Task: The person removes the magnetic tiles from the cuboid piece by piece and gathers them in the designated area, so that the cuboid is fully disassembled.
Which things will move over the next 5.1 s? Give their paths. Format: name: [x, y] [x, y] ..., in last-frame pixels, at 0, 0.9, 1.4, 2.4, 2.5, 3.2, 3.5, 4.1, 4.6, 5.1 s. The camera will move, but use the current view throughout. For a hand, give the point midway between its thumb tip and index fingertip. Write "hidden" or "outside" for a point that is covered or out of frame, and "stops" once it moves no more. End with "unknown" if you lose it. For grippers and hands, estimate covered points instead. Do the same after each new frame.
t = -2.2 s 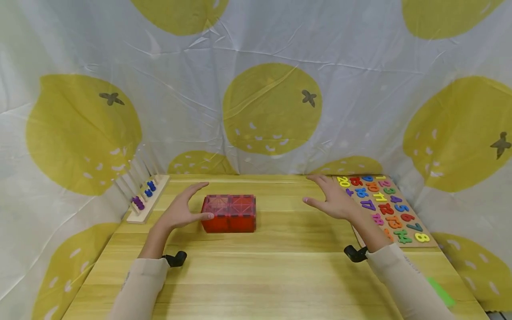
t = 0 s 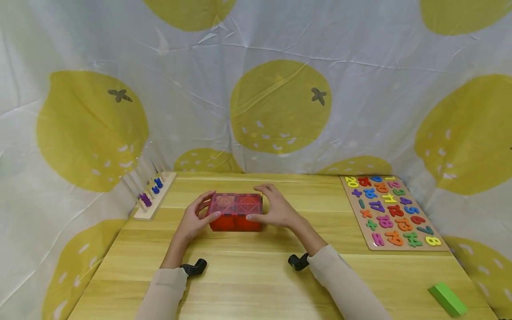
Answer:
pink square magnetic tile: [249, 204] [247, 204] [248, 204] [247, 203] [247, 202] [275, 188] [280, 185] [275, 187] stops
right hand: [245, 203] [237, 205] [236, 206] [235, 205] [237, 203] [264, 190] [270, 187] [267, 190] [267, 191] [271, 189]

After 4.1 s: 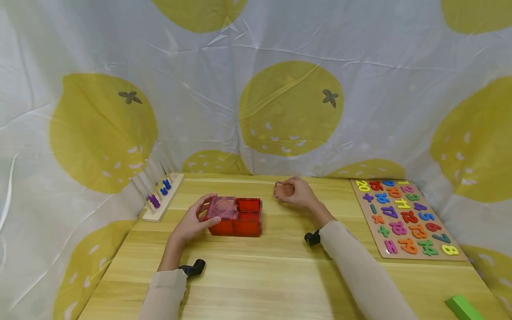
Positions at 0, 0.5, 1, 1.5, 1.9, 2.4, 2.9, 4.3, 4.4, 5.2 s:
right hand: [275, 193] [275, 194] [279, 192] [291, 190] [290, 200] [277, 209] [261, 214] [254, 216] [254, 216] [261, 212]

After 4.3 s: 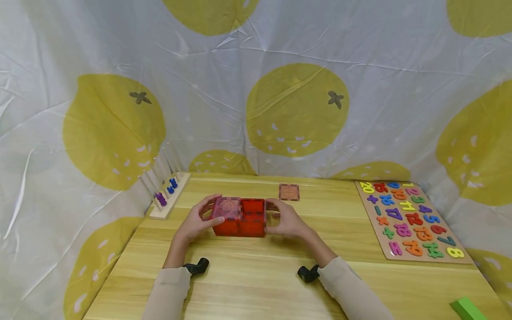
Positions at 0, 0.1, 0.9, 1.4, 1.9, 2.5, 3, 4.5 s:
pink square magnetic tile: [266, 218] [265, 218] [273, 212] [299, 203] [315, 195] stops
right hand: [259, 215] [259, 215] [266, 211] [291, 202] [307, 196] [307, 196] [308, 194] [264, 218]

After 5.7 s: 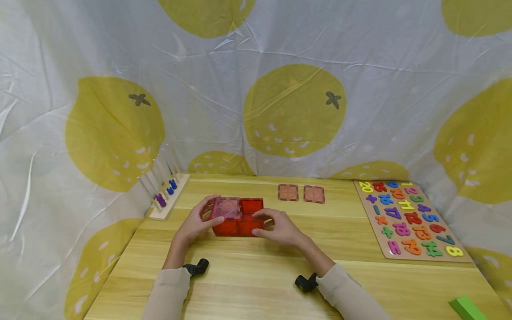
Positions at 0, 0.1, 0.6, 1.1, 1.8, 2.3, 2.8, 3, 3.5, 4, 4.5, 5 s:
red square magnetic tile: [250, 228] [250, 228] [250, 228] [251, 228] [273, 218] [301, 210] [335, 197] [339, 194] stops
right hand: [247, 225] [247, 225] [250, 227] [252, 230] [272, 217] [300, 209] [337, 192] [341, 194] [346, 195] [346, 201] [340, 196] [316, 200]

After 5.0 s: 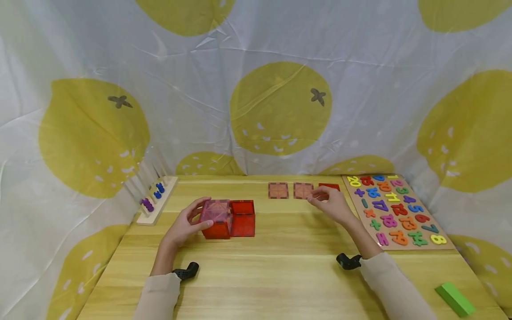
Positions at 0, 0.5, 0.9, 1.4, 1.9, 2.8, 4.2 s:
red square magnetic tile: [242, 207] [242, 207] [242, 207] [242, 207] [242, 211] [242, 210] [276, 209]
right hand: [306, 198] [280, 203] [258, 206] [247, 209] [242, 208] [240, 207] [274, 204]

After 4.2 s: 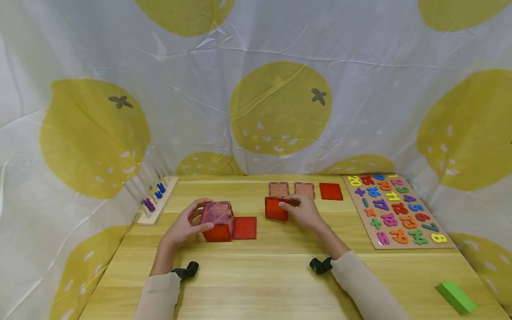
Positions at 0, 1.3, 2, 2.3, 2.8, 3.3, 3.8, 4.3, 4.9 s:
right hand: [275, 203] [281, 207] [281, 204] [280, 205] [263, 211] [246, 221] [240, 227] stops

